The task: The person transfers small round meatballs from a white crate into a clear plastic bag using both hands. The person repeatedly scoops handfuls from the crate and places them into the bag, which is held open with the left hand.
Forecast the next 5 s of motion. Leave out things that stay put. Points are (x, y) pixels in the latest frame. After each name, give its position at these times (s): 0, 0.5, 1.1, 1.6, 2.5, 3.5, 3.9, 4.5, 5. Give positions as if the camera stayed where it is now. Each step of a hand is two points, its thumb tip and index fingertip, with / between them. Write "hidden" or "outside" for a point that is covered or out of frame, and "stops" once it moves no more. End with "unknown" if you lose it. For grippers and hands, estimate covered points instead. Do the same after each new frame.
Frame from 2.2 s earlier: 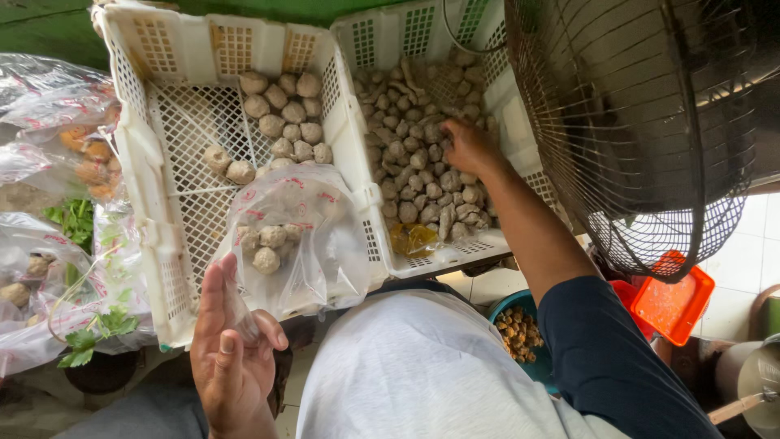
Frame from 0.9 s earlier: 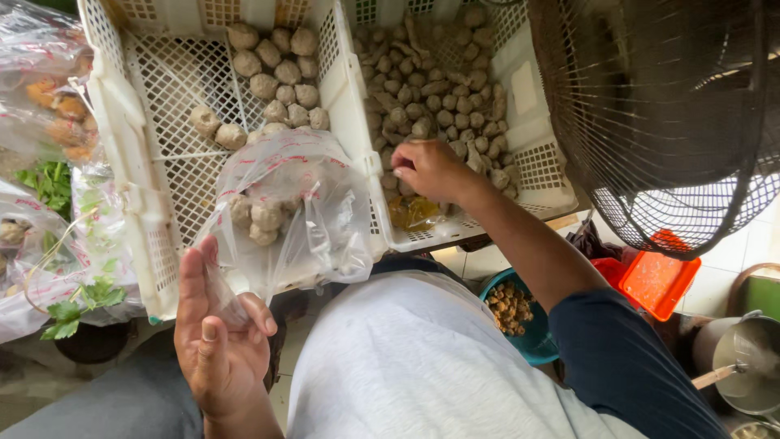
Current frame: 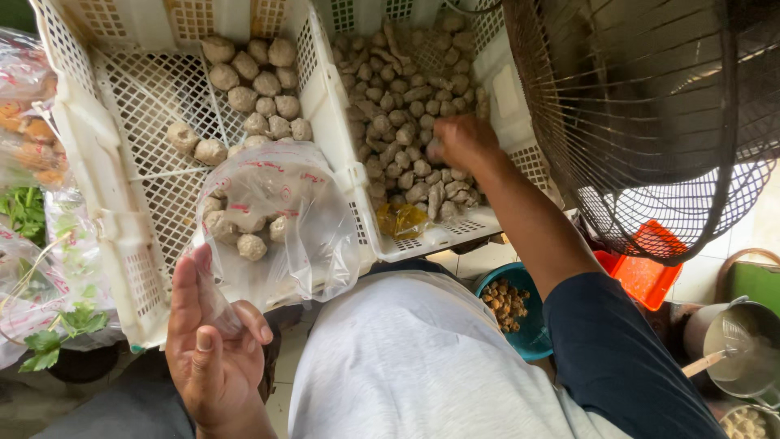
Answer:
clear plastic bag with red print: (278, 222) (271, 222) (267, 220) (258, 199) (268, 224) (261, 208) (260, 216) (272, 221) (275, 215)
left hand: (205, 331)/(187, 259) (195, 323)/(183, 256) (197, 329)/(185, 259) (203, 326)/(192, 264) (187, 345)/(177, 269) (174, 338)/(163, 269) (173, 341)/(164, 269) (180, 343)/(175, 271) (177, 337)/(172, 262)
right hand: (438, 144)/(445, 134) (409, 190)/(407, 178) (433, 94)/(447, 67) (429, 33)/(437, 6) (340, 199)/(334, 199) (384, 135)/(368, 131) (446, 87)/(453, 69) (481, 171)/(476, 170) (471, 136)/(474, 123)

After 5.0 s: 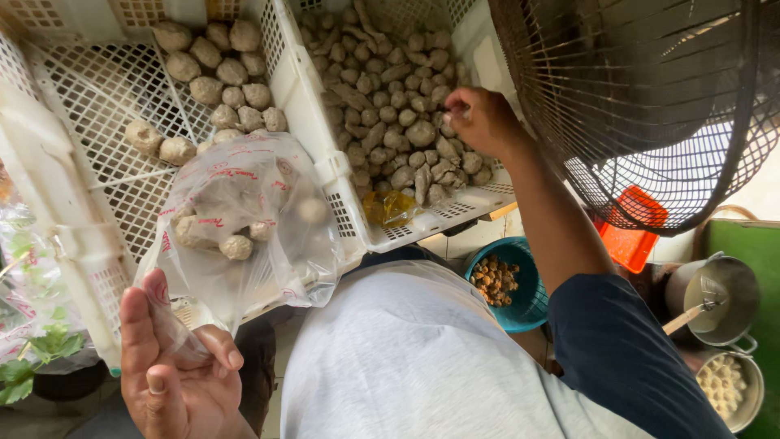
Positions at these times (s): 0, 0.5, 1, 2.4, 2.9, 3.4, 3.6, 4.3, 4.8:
clear plastic bag with red print: (247, 226) (244, 228) (251, 230) (247, 213) (241, 241) (245, 229) (246, 220) (241, 215) (237, 200)
handful of grey meatballs: (453, 119) (368, 175) (244, 254) hidden hidden hidden hidden hidden hidden
left hand: (149, 375)/(135, 290) (155, 368)/(144, 285) (186, 363)/(171, 271) (140, 360)/(130, 276) (155, 367)/(142, 280) (152, 372)/(139, 286) (148, 361)/(138, 279) (128, 383)/(110, 310) (134, 370)/(120, 299)
right hand: (451, 118)/(453, 104) (470, 174)/(473, 160) (253, 277)/(244, 263) (484, 174)/(487, 172) (478, 141)/(450, 132) (457, 157)/(462, 136) (430, 112)/(429, 74) (361, 131)/(362, 122) (421, 20)/(414, 0)

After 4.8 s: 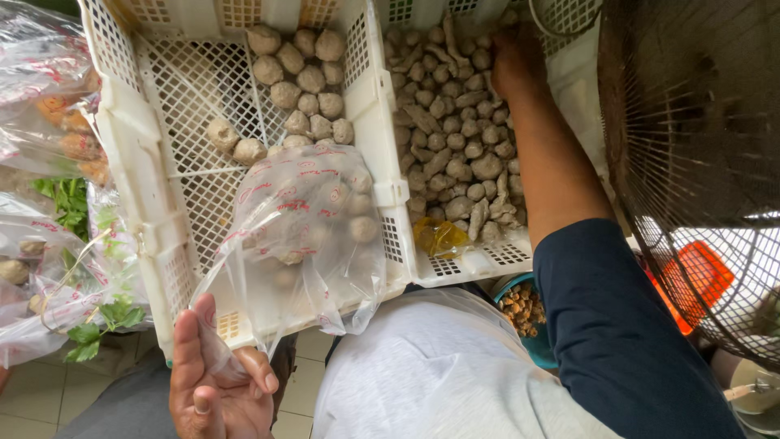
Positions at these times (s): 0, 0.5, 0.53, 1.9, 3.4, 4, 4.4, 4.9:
clear plastic bag with red print: (305, 234) (309, 249) (309, 252) (312, 262) (312, 270) (308, 266) (295, 272) (300, 275)
left hand: (197, 395)/(189, 316) (198, 397)/(198, 314) (199, 399)/(198, 315) (203, 408)/(202, 321) (212, 408)/(209, 325) (202, 416)/(199, 330) (194, 428)/(188, 339) (206, 417)/(199, 323)
right hand: (498, 58)/(494, 38) (429, 191)/(418, 181) (432, 181)/(425, 174) (504, 121)/(508, 103) (474, 108)/(490, 75) (461, 119)/(465, 101) (446, 225)/(432, 202) (413, 136)/(404, 114)

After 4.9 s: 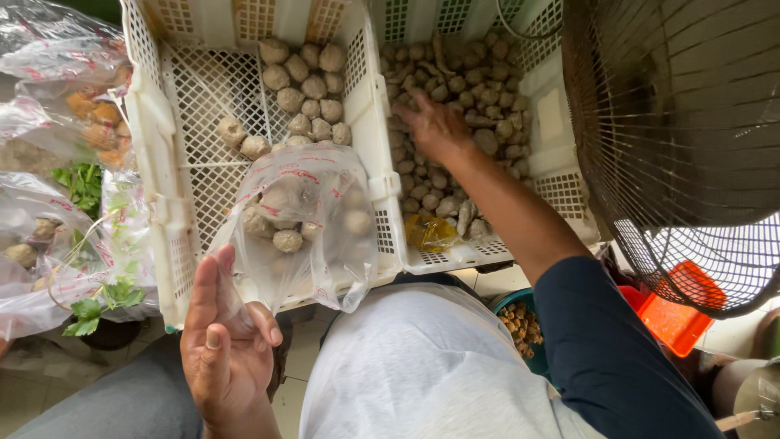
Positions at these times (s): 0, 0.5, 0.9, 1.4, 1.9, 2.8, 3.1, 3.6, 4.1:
clear plastic bag with red print: (305, 223) (303, 222) (304, 242) (297, 230) (296, 223) (298, 226) (305, 225) (303, 226) (301, 218)
handful of small grey meatballs: hidden hidden (493, 175) (463, 132) (435, 92) (506, 151) hidden hidden hidden
left hand: (212, 335)/(210, 260) (211, 327)/(200, 273) (275, 293)/(256, 270) (260, 290)/(243, 263) (253, 287)/(236, 260) (254, 294)/(243, 268) stops
right hand: (415, 130)/(407, 110) (476, 66)/(480, 64) (488, 161)/(484, 158) (434, 102)/(425, 88) (426, 96)/(421, 80) (499, 149)/(496, 142) (496, 175)/(489, 167) (497, 96)/(502, 76) (487, 182)/(465, 178)

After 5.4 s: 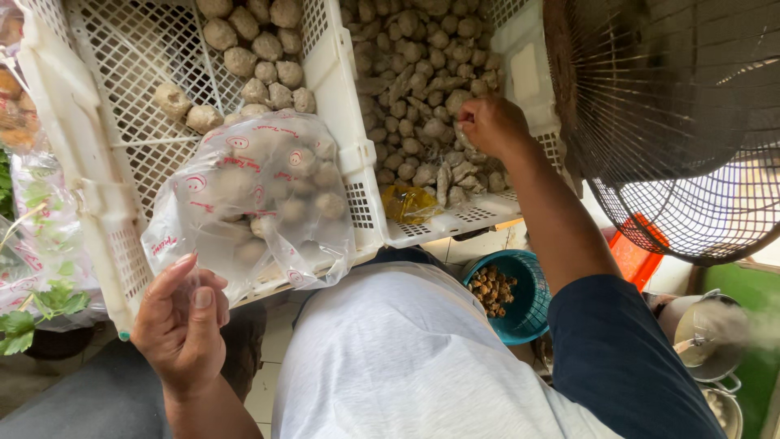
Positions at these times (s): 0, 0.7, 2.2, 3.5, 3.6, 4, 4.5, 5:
clear plastic bag with red print: (253, 200) (253, 217) (255, 204) (212, 217) (199, 226) (163, 253) (167, 264) (223, 219)
handful of large round meatballs: hidden hidden hidden hidden hidden (266, 225) (275, 210) hidden
left hand: (206, 288)/(190, 260) (206, 292)/(190, 261) (200, 296)/(186, 264) (253, 364)/(229, 325) (247, 372)/(206, 320) (167, 374)/(111, 277) (138, 405)/(105, 291) (220, 324)/(185, 278)
right hand: (460, 123)/(465, 121) (430, 134)/(426, 118) (462, 159)/(449, 148) (212, 39)/(204, 25) (197, 39)/(189, 21) (259, 206)/(226, 220) (279, 165)/(249, 179) (251, 53)/(245, 29)

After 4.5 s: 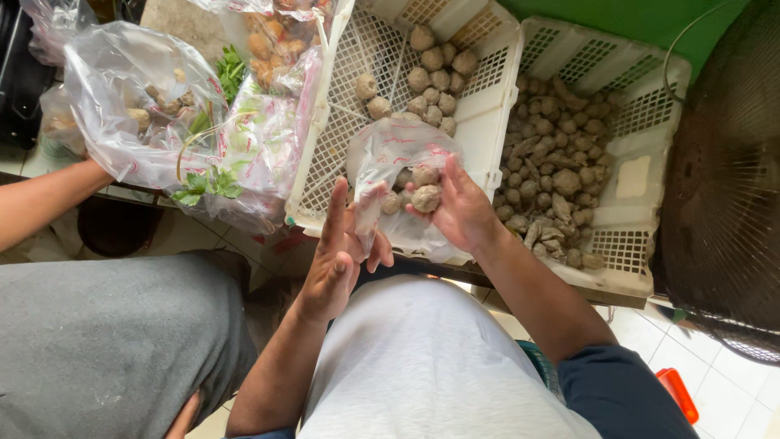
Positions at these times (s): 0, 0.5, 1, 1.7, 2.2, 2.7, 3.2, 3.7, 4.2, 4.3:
clear plastic bag with red print: (396, 180) (403, 176) (389, 167) (403, 176) (393, 196) (402, 186) (484, 176) (431, 182) (418, 180) (415, 175)
left hand: (339, 263)/(336, 181) (358, 250)/(355, 205) (345, 238)/(337, 195) (367, 246)/(347, 178) (415, 242)/(383, 182) (436, 222)/(442, 203) (450, 204)/(453, 182) (373, 210)/(402, 171) (354, 223)/(350, 180) (357, 226)/(354, 179)
right hand: (454, 158)/(416, 159) (454, 75)/(457, 58) (409, 56)/(404, 30) (407, 186)/(385, 184) (561, 238)/(575, 224) (556, 257)/(570, 248) (573, 254)/(582, 248) (524, 262)/(532, 249) (392, 245)/(368, 226) (366, 224)/(362, 208)

